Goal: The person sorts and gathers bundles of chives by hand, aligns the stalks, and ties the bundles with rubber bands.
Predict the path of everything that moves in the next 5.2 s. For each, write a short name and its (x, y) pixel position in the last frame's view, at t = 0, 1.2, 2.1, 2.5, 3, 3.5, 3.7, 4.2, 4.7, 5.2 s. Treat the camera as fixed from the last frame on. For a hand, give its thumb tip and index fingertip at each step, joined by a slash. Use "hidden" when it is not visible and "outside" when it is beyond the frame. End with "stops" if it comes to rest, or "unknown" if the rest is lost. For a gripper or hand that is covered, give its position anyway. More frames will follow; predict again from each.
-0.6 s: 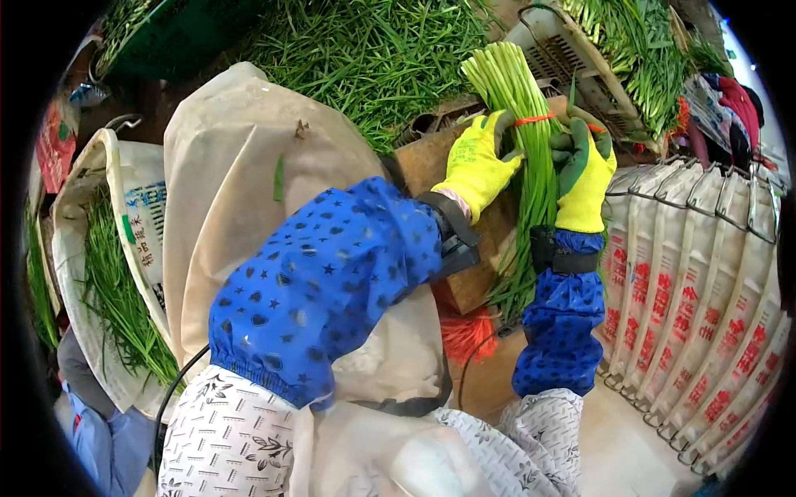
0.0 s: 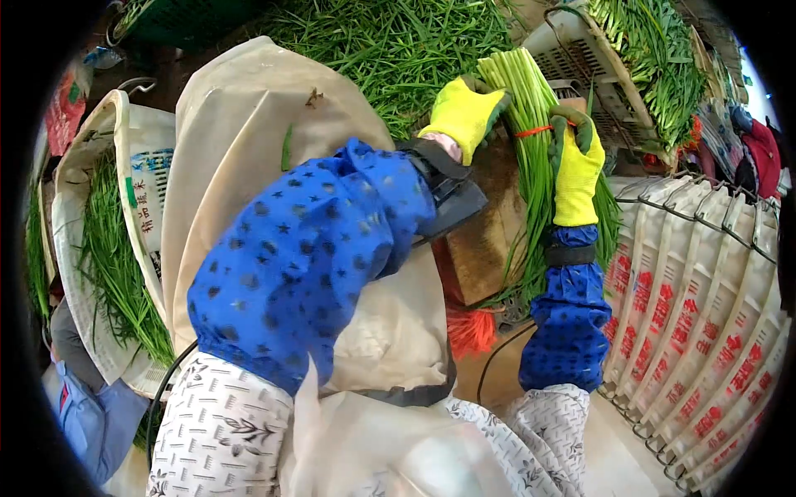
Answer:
bundle of green chives: (539, 168) (533, 171) (548, 184) (551, 182) (554, 163) (564, 185) (590, 228) (583, 244) (567, 215) (549, 218)
red tie band: (535, 130) (534, 133) (537, 157) (538, 147) (549, 129) (575, 142) (614, 155) (599, 166) (548, 209) (542, 217)
left hand: (505, 91)/(490, 98) (496, 59)/(476, 34) (501, 183)/(536, 115) (514, 140)/(569, 116) (524, 163)/(523, 126) (578, 163)/(603, 118) (559, 157)/(598, 131) (541, 164)/(557, 144) (524, 181)/(539, 178) (507, 193)/(558, 159)
right hand: (558, 120)/(557, 112) (578, 135)/(569, 125) (597, 138)/(598, 132) (611, 138)/(608, 132) (611, 128)/(608, 121) (612, 138)/(607, 133) (613, 154)/(611, 147) (610, 194)/(607, 186) (559, 229)/(548, 219) (535, 239)/(521, 227)

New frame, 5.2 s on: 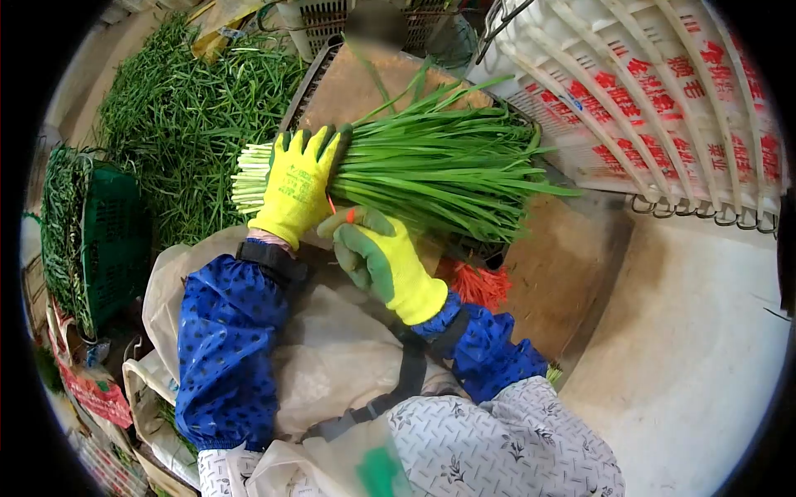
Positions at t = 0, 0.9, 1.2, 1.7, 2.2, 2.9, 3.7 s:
bundle of green chives: (392, 168) (396, 172) (392, 169) (405, 176) (404, 178) (418, 179) (416, 176)
red tie band: (333, 206) (334, 234) (335, 241) stops
left hand: (342, 193)/(339, 128) (332, 207)/(345, 133) (330, 203)/(343, 133) (326, 205)/(346, 139) (329, 204)/(348, 142) (332, 204)/(347, 139) (337, 200)/(350, 136)
right hand: (345, 227)/(327, 231) (565, 176)/(574, 148) (527, 153)/(524, 137) (553, 163)/(544, 160) (549, 181)/(550, 166) (557, 191)/(558, 185) (508, 186)/(512, 169)

